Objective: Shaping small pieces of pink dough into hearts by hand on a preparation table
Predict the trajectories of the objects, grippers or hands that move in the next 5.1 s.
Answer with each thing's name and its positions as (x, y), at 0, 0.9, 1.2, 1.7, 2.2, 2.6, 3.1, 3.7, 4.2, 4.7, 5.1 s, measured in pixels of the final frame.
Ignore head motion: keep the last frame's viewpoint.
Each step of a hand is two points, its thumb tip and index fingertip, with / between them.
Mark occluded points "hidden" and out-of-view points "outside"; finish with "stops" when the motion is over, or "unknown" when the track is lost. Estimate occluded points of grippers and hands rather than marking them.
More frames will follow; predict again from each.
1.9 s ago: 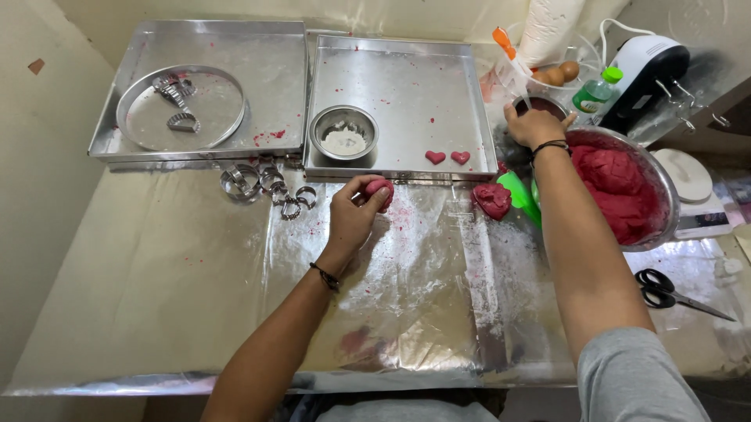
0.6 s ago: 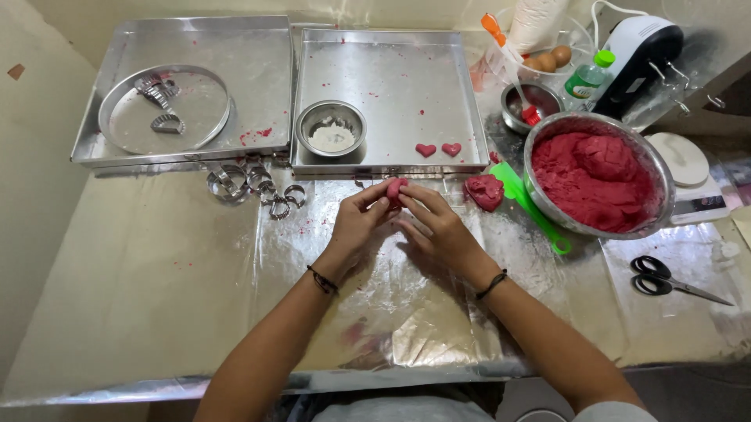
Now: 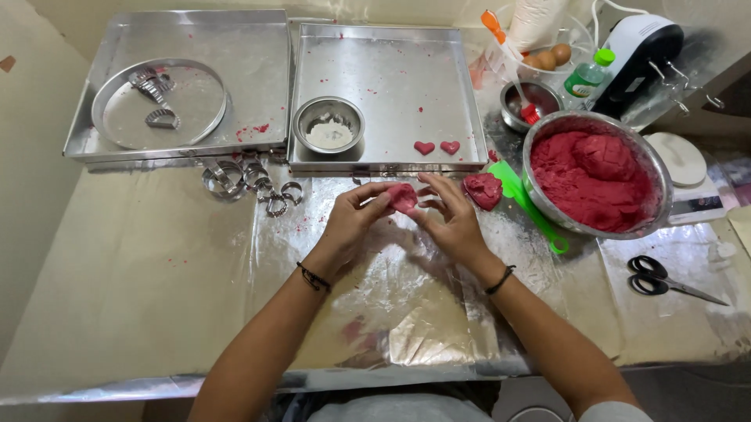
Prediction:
small piece of pink dough: (401, 198) (417, 196) (426, 208) (412, 208) (422, 210) (427, 201) hidden hidden hidden hidden (409, 197)
left hand: (396, 193)/(401, 181) (417, 217)/(424, 203) (415, 224)/(420, 192) (407, 209)/(400, 207) (422, 216)/(402, 210) (388, 190)/(388, 196) (398, 171)/(400, 176) (377, 169)/(381, 173) (377, 175)/(381, 149) (362, 156)/(372, 202) (392, 183)/(406, 164)
right hand: (406, 215)/(420, 174) (426, 192)/(414, 200) (424, 196)/(421, 200) (417, 203)/(407, 187) (420, 197)/(412, 192) (424, 192)/(417, 187) (444, 147)/(443, 187) (426, 167)/(382, 177) (406, 174)/(378, 176) (400, 182)/(374, 185) (409, 166)/(396, 181)

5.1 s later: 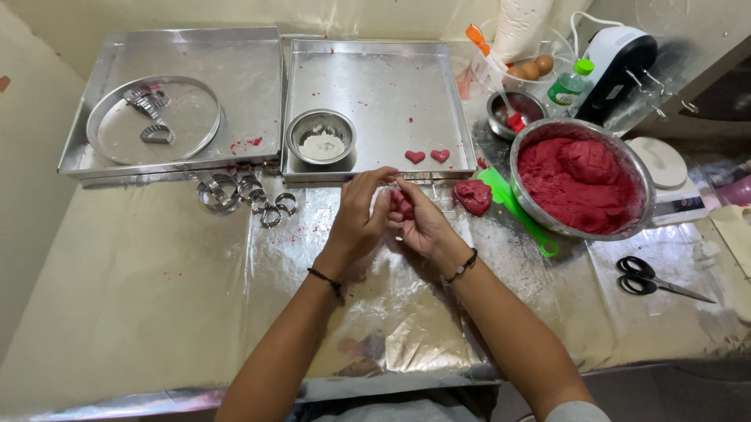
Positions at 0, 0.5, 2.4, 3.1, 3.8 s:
small piece of pink dough: (401, 205) (418, 200) hidden hidden hidden
left hand: (383, 192)/(397, 174) (375, 185)/(387, 185) (384, 191)/(385, 157) (411, 214)/(405, 165) (403, 205)/(402, 163)
right hand: (400, 176)/(388, 190) (420, 167)/(407, 181) (400, 187)/(367, 185) (414, 187)/(383, 178) (397, 191)/(377, 175)

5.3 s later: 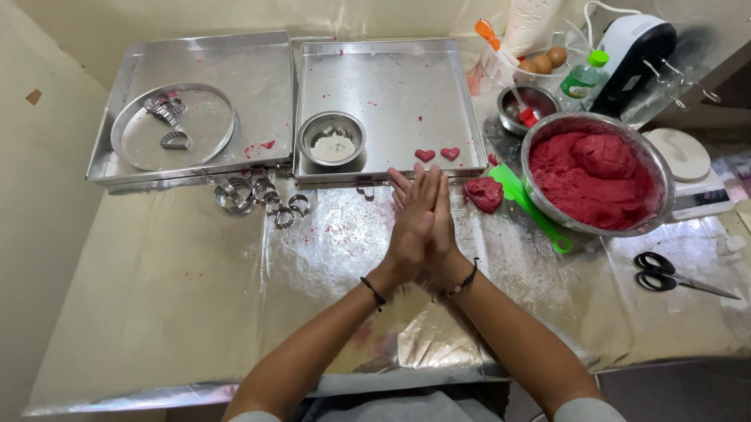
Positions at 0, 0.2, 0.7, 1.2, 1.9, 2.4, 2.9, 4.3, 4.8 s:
left hand: (429, 211)/(432, 169) (404, 199)/(400, 151) (435, 225)/(440, 180) (436, 222)/(439, 176) (424, 211)/(430, 166) (425, 211)/(427, 166) (414, 207)/(417, 166) (412, 206)/(426, 169) (417, 203)/(426, 165)
right hand: (412, 196)/(388, 182) (401, 198)/(376, 184) (444, 182)/(407, 168) (434, 186)/(395, 176) (415, 195)/(397, 174) (436, 195)/(436, 166) (446, 194)/(438, 169) (432, 186)/(404, 170) (417, 194)/(390, 187)

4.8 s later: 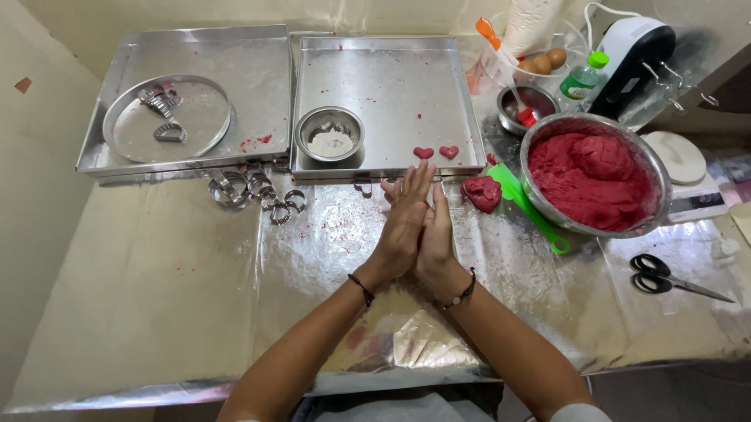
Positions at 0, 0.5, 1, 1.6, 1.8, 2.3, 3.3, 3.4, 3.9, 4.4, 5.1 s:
small piece of pink dough: hidden hidden hidden hidden hidden hidden (426, 225) (431, 220) (417, 205) (394, 197) (404, 191)
left hand: (420, 202)/(429, 165) (418, 213)/(426, 170) (416, 203)/(427, 165) (414, 205)/(419, 166) (424, 212)/(432, 173) (432, 214)/(433, 169) (413, 197)/(421, 165) (424, 222)/(429, 188) (431, 220)/(421, 186) (404, 190)/(396, 174) (412, 190)/(409, 176)
right hand: (419, 193)/(391, 186) (421, 192)/(391, 185) (439, 193)/(409, 185) (428, 194)/(389, 189) (433, 189)/(390, 188) (439, 184)/(392, 187) (459, 172)/(402, 169) (464, 170)/(406, 169) (452, 168)/(416, 165) (396, 200)/(399, 182) (402, 196)/(402, 178)

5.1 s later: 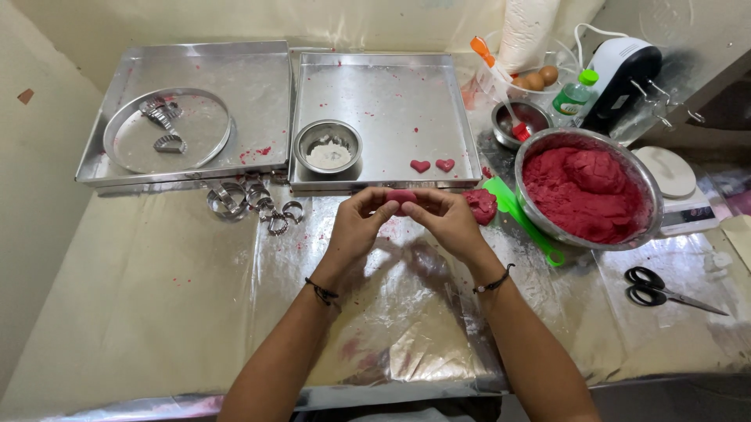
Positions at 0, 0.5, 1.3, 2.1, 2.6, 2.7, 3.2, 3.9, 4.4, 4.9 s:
right hand: (397, 206)/(398, 189) (400, 203)/(400, 188) (404, 199)/(401, 192) (408, 195)/(405, 188) (408, 194)/(401, 193) (401, 197)/(398, 191) (406, 199)/(402, 194) (408, 198)/(406, 193) (400, 206)/(398, 201) (403, 202)/(401, 196)

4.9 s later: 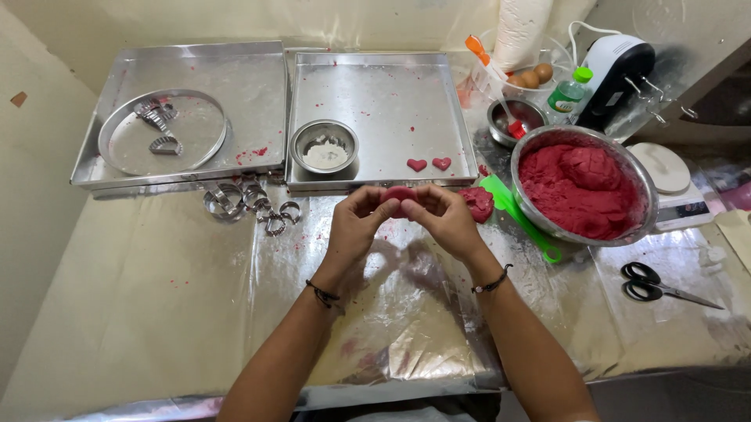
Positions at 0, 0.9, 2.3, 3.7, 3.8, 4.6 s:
right hand: (400, 201)/(398, 195) (401, 201)/(400, 195) (413, 192)/(414, 187) (407, 193)/(405, 190) (408, 196)/(407, 192) (399, 204)/(399, 198)

